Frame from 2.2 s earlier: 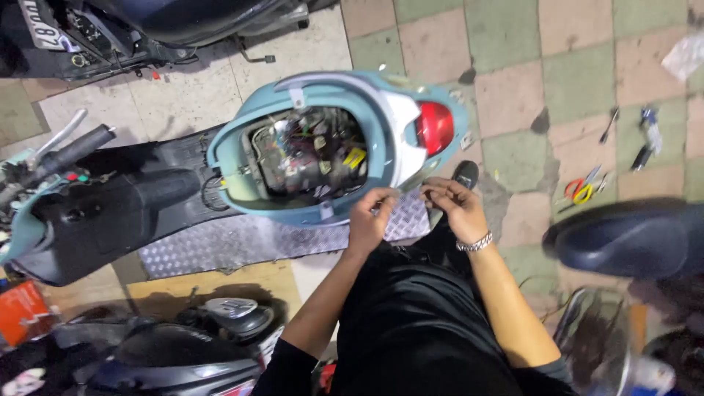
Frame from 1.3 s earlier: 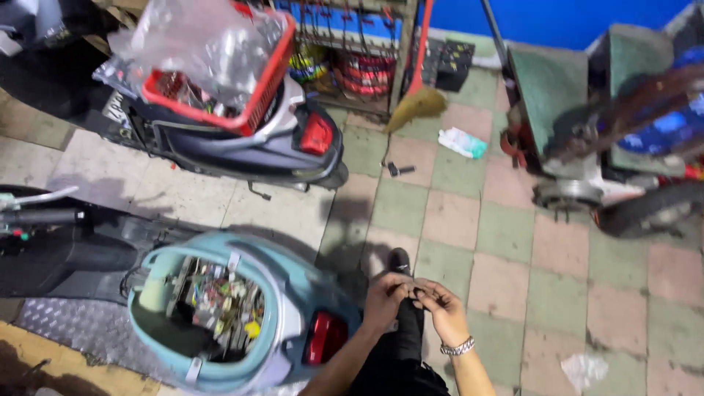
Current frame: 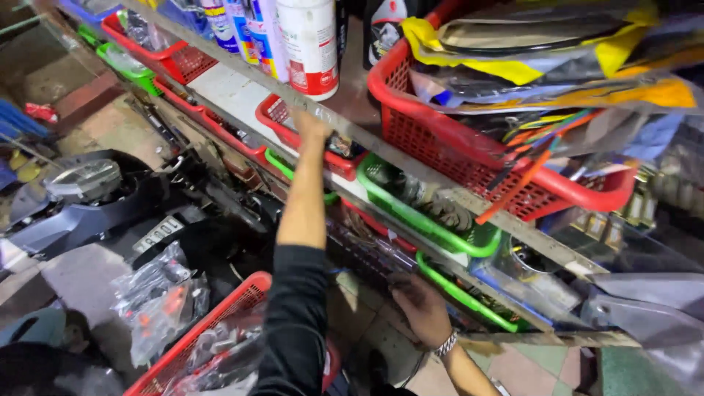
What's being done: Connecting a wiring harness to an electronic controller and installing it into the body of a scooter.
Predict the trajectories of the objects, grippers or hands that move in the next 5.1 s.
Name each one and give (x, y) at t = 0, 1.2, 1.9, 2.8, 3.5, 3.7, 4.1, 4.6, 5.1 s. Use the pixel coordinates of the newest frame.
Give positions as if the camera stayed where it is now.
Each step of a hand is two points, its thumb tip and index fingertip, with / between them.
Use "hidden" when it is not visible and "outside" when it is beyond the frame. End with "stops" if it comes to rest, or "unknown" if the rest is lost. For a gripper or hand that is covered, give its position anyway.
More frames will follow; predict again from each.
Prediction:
right hand: (394, 291)/(389, 280) outside unknown

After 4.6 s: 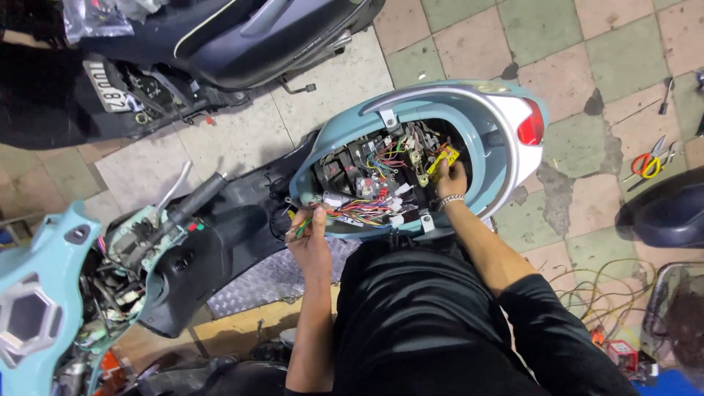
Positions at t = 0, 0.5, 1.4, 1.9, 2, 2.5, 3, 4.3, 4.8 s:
black electronic controller with multicolored wiring harness: (352, 206) (385, 201) (417, 198) (410, 203) (410, 203) stops
yellow terminal block: (444, 160) (441, 143) (415, 155) (407, 157) (406, 156) (395, 162) stops
left hand: (324, 210)/(324, 210) (377, 180)/(375, 186) (395, 174)/(392, 177) (390, 176)/(385, 179) (393, 178)/(391, 185) (402, 179)/(400, 187) stops
right hand: (444, 157)/(445, 166) (446, 140)/(444, 142) (414, 159)/(412, 157) (409, 159)/(405, 162) (409, 151)/(407, 159) (407, 162)/(404, 163) (410, 152)/(404, 160) (411, 172)/(406, 162) (411, 170)/(407, 163)

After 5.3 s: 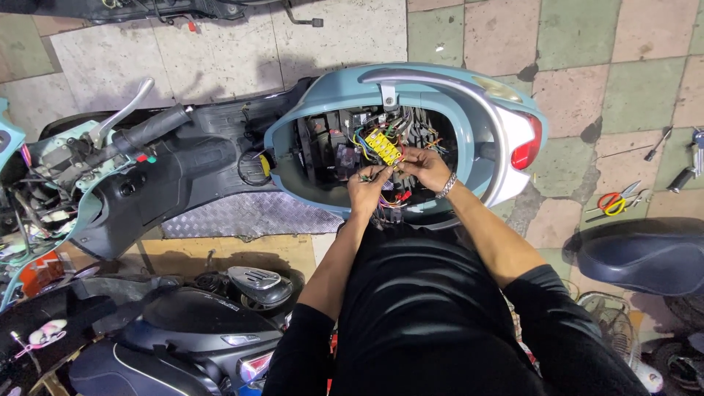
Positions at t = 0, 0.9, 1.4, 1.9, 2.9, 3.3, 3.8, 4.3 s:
black electronic controller with multicolored wiring harness: (391, 197) (386, 193) (386, 192) (387, 193) (390, 191) (391, 190) (389, 188) (368, 170)
yellow terminal block: (384, 147) (385, 152) (387, 155) (387, 158) (393, 158) (396, 155) (394, 160) (369, 161)
left hand: (393, 168)/(388, 170) (364, 163)/(362, 164) (368, 158)/(368, 156) (375, 160)/(369, 157) (375, 159)/(376, 148) (379, 157)/(379, 146) (374, 157)/(375, 147) (310, 197)/(312, 190)
right hand: (397, 166)/(393, 153) (402, 168)/(397, 156) (406, 167)/(398, 155) (407, 167)/(398, 159) (417, 165)/(405, 152) (418, 160)/(411, 148) (418, 166)/(413, 152) (358, 197)/(350, 189)

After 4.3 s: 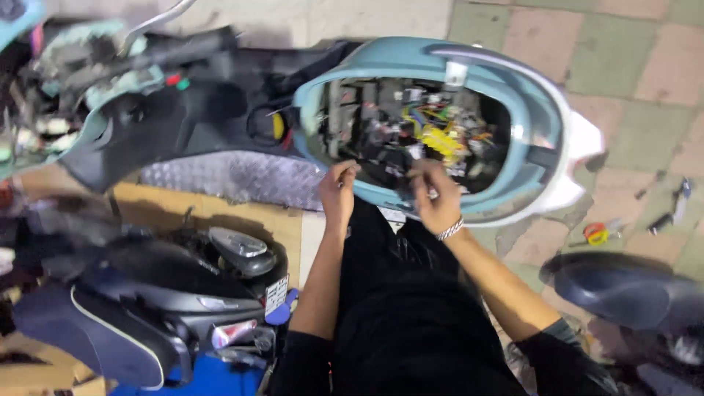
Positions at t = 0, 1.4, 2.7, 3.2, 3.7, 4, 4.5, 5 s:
left hand: (351, 168)/(354, 161) (293, 144)/(292, 141) (314, 83)/(313, 76) (313, 82)/(310, 76) (307, 104)/(304, 99) (303, 111)/(303, 107) (304, 109)/(304, 102) (313, 93)/(309, 93)
right hand: (418, 177)/(411, 166) (325, 179)/(325, 176) (312, 156)/(323, 155) (306, 151)/(315, 154) (315, 127)/(310, 127) (317, 129)/(311, 133) (313, 132)/(306, 135) (313, 121)/(307, 126)

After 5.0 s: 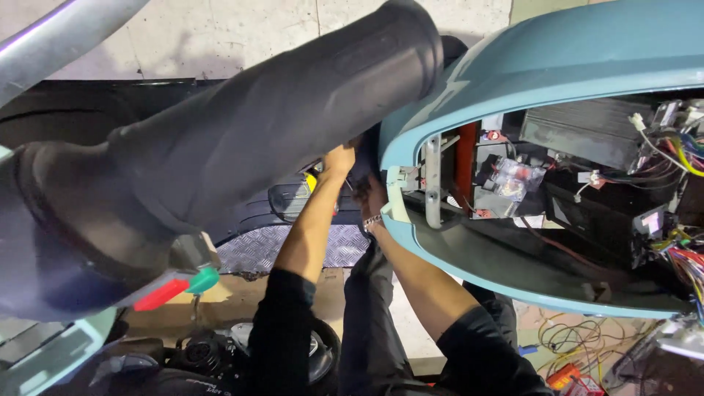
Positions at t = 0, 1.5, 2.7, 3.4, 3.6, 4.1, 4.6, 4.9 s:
left hand: (359, 129)/(349, 130) outside outside outside outside/(699, 227) outside outside outside
right hand: (368, 172)/(360, 181) outside outside outside outside outside outside outside

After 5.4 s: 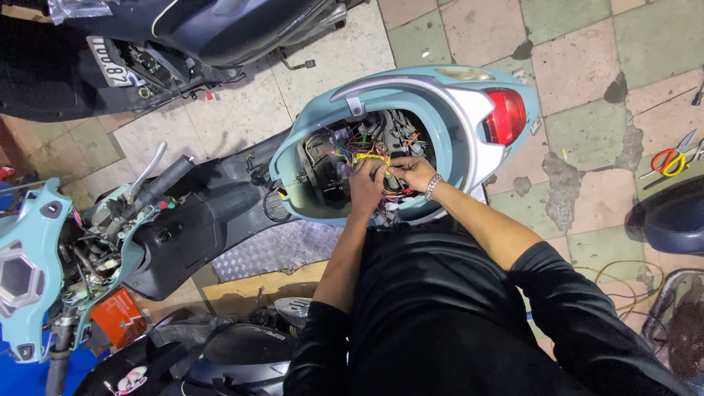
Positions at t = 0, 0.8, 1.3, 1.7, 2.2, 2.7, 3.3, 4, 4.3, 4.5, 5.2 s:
left hand: (385, 163)/(384, 163) (387, 167)/(378, 171) (382, 167)/(384, 166) (381, 165)/(382, 157) (382, 168)/(380, 166) (379, 169)/(376, 170) (402, 177)/(400, 172) (349, 164)/(348, 161) stops
right hand: (389, 170)/(386, 163) (388, 169)/(386, 167) (389, 167)/(385, 166) (389, 167)/(385, 166) (389, 167)/(385, 166) (392, 160)/(387, 169) (385, 147)/(390, 172) (381, 163)/(380, 163) stops

